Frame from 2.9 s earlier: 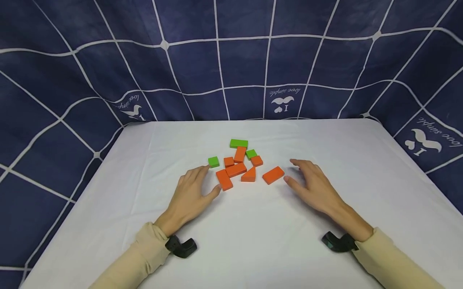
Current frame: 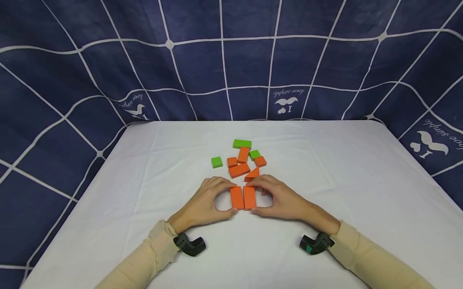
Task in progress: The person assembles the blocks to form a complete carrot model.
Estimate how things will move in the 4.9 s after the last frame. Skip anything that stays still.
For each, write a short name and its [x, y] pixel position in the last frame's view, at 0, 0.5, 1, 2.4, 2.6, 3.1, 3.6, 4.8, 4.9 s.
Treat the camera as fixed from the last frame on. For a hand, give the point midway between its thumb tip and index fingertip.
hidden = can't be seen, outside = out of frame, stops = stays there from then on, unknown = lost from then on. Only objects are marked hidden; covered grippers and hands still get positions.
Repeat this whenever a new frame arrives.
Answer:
orange rectangular block: [239, 170] [239, 170] [239, 170] [245, 172] [248, 172] [256, 170] [261, 183] [258, 195] [259, 194]
orange triangular block: [253, 174] [253, 174] [254, 170] [258, 157] stops
right hand: [247, 201] [245, 200] [246, 191] [245, 178] [247, 177] [255, 172] [260, 183] [256, 197] [257, 196]

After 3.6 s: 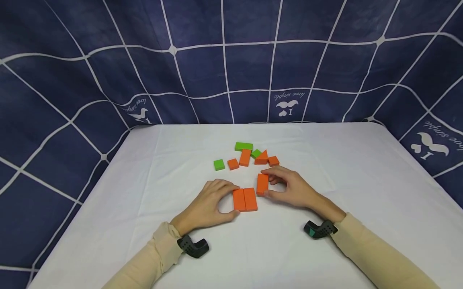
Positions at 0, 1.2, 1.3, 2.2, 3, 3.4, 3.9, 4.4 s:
orange rectangular block: [263, 185] [261, 196] [262, 195] [262, 190] stops
small orange square block: [273, 161] [273, 161] [273, 161] [273, 161] [273, 161] [273, 161] [276, 165] [267, 178]
right hand: [261, 185] [258, 198] [258, 197] [258, 192] [261, 186] [272, 165] [274, 166] [264, 180]

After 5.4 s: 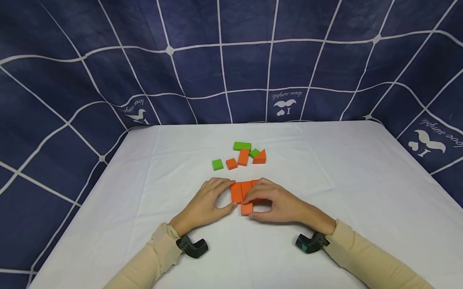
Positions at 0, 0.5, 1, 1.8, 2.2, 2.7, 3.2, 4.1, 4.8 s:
small orange square block: [231, 164] [231, 164] [231, 164] [231, 164] [230, 165] [233, 167] [238, 169] [257, 206] [257, 207]
right hand: [244, 214] [245, 216] [244, 215] [236, 175] [231, 164] [233, 168] [239, 172] [259, 211] [259, 213]

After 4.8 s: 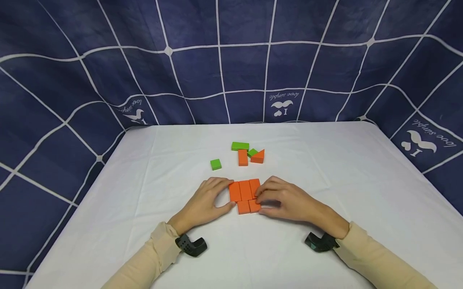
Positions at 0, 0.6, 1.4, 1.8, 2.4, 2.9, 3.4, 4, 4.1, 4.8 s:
orange rectangular block: [242, 157] [242, 157] [242, 157] [242, 157] [242, 157] [247, 160] [257, 163] [263, 165] [264, 167] [260, 181]
right hand: [257, 211] [256, 210] [240, 212] [243, 194] [243, 168] [249, 168] [260, 166] [267, 168] [269, 169] [266, 185]

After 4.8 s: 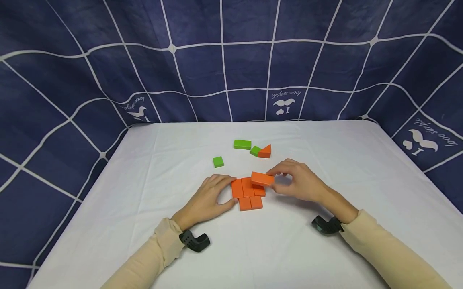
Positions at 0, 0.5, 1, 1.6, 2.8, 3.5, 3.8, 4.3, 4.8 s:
orange rectangular block: [263, 179] [254, 206] [254, 214] stops
right hand: [268, 183] [260, 209] [258, 217] [258, 216] [250, 216] [251, 208] [260, 181] [264, 154] [267, 155]

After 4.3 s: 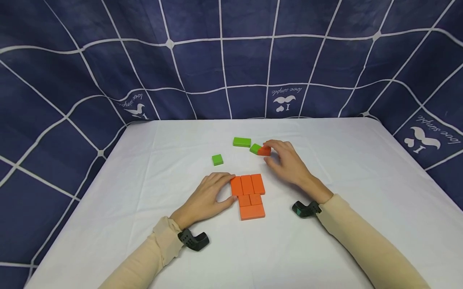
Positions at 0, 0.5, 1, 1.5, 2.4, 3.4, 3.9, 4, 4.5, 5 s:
orange triangular block: [265, 150] [267, 154] [273, 157] [263, 171] [255, 218] [254, 221] stops
right hand: [263, 152] [267, 153] [270, 158] [261, 175] [252, 223] [252, 228] [254, 226] [255, 226] [260, 217] [259, 182]

